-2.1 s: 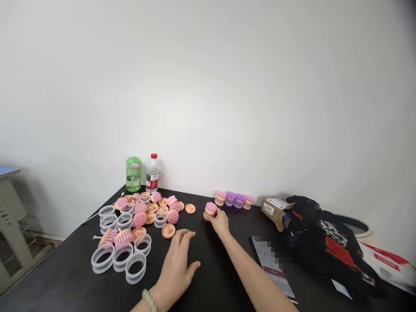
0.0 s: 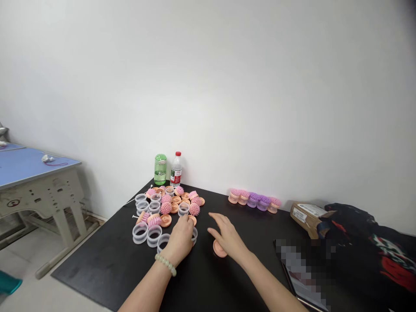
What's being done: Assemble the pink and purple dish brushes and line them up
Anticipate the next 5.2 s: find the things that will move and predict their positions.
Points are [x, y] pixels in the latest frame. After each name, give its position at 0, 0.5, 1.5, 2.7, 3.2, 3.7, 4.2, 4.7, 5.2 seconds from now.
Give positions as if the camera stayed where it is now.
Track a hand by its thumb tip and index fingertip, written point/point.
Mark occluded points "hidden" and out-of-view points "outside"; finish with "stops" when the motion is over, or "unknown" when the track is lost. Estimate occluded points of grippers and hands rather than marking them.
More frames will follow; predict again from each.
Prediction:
clear plastic brush body: [193, 235] [196, 229] [209, 243] [215, 239] [213, 244] [216, 239] [217, 239] [215, 242] [203, 229]
pink bristle brush head: [194, 209] [196, 209] [221, 243] [227, 243] [226, 248] [229, 245] [230, 242] [228, 245] [210, 223]
left hand: [187, 240]/[194, 228] [189, 236]/[198, 223] [212, 253]/[217, 238] [228, 252]/[219, 234] [220, 232]/[219, 240] [211, 223]/[218, 237] [214, 225]/[217, 237] [227, 257]/[217, 239] [216, 235]/[210, 216]
right hand: [211, 229]/[207, 215] [194, 213]/[193, 206] [226, 244]/[218, 229] [222, 248]/[220, 231] [226, 254]/[219, 238] [225, 250]/[224, 235] [226, 248]/[229, 231] [224, 248]/[228, 229] [228, 241]/[230, 225]

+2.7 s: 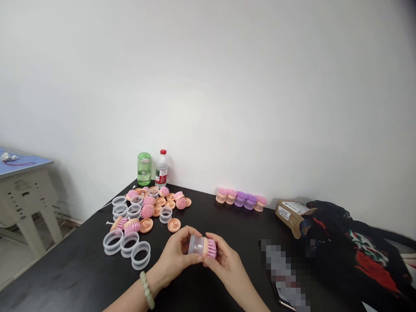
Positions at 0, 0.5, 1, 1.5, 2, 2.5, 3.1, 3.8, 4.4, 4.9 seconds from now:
clear plastic brush body: [196, 245] [194, 252] [197, 246] [198, 246] [196, 249] [183, 235] [197, 242] [200, 246] [200, 246] [199, 251]
pink bristle brush head: [210, 248] [208, 254] [211, 251] [212, 247] [210, 250] [191, 227] [186, 237] [188, 240] [188, 241] [189, 244]
left hand: [208, 261]/[201, 239] [201, 238]/[200, 246] [192, 229]/[199, 243] [195, 231]/[199, 244] [208, 266]/[198, 245] [197, 242]/[191, 220] [200, 249]/[191, 232] [204, 253]/[194, 240] [204, 255]/[195, 242] [201, 242]/[200, 253]
right hand: [204, 255]/[204, 235] [208, 262]/[201, 244] [207, 258]/[206, 241] [208, 255]/[212, 235] [206, 255]/[211, 233] [210, 246]/[214, 228] [205, 261]/[203, 235] [201, 259]/[205, 239] [201, 260]/[206, 241] [205, 260]/[204, 243]

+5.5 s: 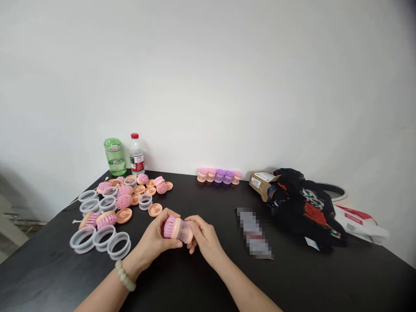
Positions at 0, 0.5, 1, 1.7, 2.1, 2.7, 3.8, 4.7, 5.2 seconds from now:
peach brush cap: [192, 232] [185, 225] [185, 227] [186, 214] [193, 179] stops
clear plastic brush body: [185, 231] [178, 223] [180, 225] [187, 209] [193, 176] stops
pink bristle brush head: [172, 227] [165, 221] [168, 222] [190, 202] [193, 171] stops
clear plastic brush body: [145, 201] [145, 201] [145, 201] [145, 201] [145, 201] [145, 201] [145, 201] [145, 201] [155, 214]
left hand: [186, 244]/[179, 220] [181, 232]/[172, 215] [182, 232]/[172, 215] [170, 234]/[175, 206] [170, 238]/[181, 210] [180, 246]/[189, 219] [165, 229]/[172, 223] [171, 237]/[169, 225] [161, 222]/[162, 203]
right hand: [189, 221]/[184, 225] [181, 237]/[184, 215] [181, 237]/[183, 220] [188, 212]/[188, 199] [194, 179]/[197, 176] [178, 184]/[177, 180] [187, 216]/[180, 203] [173, 201]/[172, 201] [160, 195]/[161, 187]

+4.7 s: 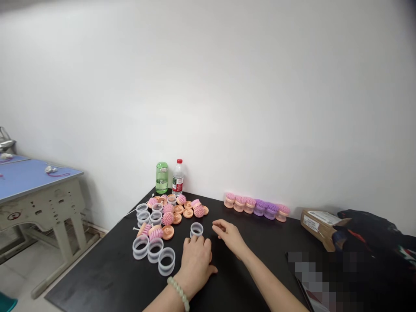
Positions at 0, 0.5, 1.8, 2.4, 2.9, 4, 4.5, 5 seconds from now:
clear plastic brush body: [196, 231] [203, 235] [223, 252] [224, 261] [226, 258] [226, 253] [223, 259] [212, 247]
pink bristle brush head: [199, 211] [199, 212] [239, 255] [241, 267] [241, 265] [241, 256] [236, 253] [220, 239]
left hand: [212, 266]/[209, 252] [200, 246]/[200, 226] [232, 263]/[227, 245] [234, 267]/[230, 255] [238, 284]/[231, 246] [223, 245]/[224, 245] [230, 270]/[229, 246] [219, 252]/[218, 234]
right hand: [212, 226]/[210, 226] [198, 217]/[199, 209] [237, 262]/[238, 237] [236, 276]/[234, 257] [239, 257]/[234, 258] [236, 258]/[237, 245] [232, 261]/[238, 240] [229, 259]/[234, 237]

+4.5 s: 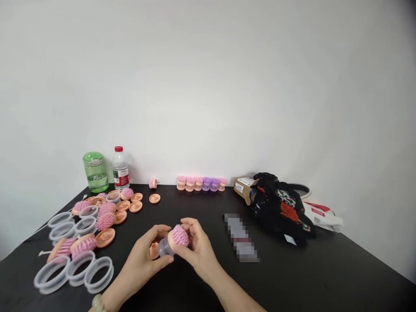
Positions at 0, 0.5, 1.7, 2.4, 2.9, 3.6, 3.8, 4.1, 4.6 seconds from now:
peach brush cap: [154, 250] hidden [178, 240] [175, 242] [175, 243] [173, 238] [176, 240] [175, 239] [178, 247]
clear plastic brush body: [167, 247] [156, 239] [168, 239] [167, 241] [167, 242] [165, 238] [169, 239] [167, 238] [171, 244]
pink bristle brush head: [179, 237] [165, 228] [155, 236] [154, 238] [155, 241] [153, 239] [156, 241] [154, 239] [157, 242]
left hand: [173, 255]/[174, 232] [163, 242]/[162, 224] [169, 246]/[161, 231] [170, 242]/[162, 237] [172, 250]/[163, 240] [171, 246]/[159, 234] [173, 248]/[161, 235] [170, 246]/[159, 235] [170, 253]/[169, 234]
right hand: [175, 247]/[181, 223] [174, 244]/[180, 220] [175, 254]/[175, 230] [168, 256]/[173, 230] [170, 256]/[173, 233] [173, 244]/[170, 225] [180, 233]/[171, 230] [174, 253]/[168, 227] [172, 255]/[168, 250]

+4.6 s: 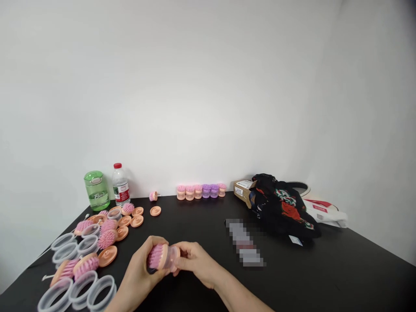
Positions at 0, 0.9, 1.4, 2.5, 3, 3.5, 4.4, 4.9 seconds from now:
peach brush cap: [177, 258] [176, 253] [176, 258] hidden [171, 201] stops
clear plastic brush body: [172, 257] [170, 253] [173, 257] [171, 197] stops
pink bristle brush head: [158, 257] [159, 254] [168, 256] [172, 193] stops
pink bristle brush head: [153, 196] [153, 196] [153, 196] [153, 196] [157, 206] [175, 243] [188, 240] [181, 259]
clear plastic brush body: [102, 293] [102, 293] [102, 293] [102, 293] [102, 293] [131, 278] [174, 255] [166, 269]
left hand: [170, 266]/[168, 247] [173, 265]/[163, 249] [160, 271]/[167, 235] [181, 265]/[178, 260] [180, 275]/[173, 272] outside/[127, 271] [184, 270]/[175, 249] [176, 286]/[174, 262]
right hand: [171, 267]/[168, 263] [172, 261]/[169, 246] [172, 268]/[166, 256] [159, 205]/[153, 199] [157, 206]/[154, 202] [178, 249]/[174, 240] [184, 247]/[187, 231] [181, 272]/[181, 239]

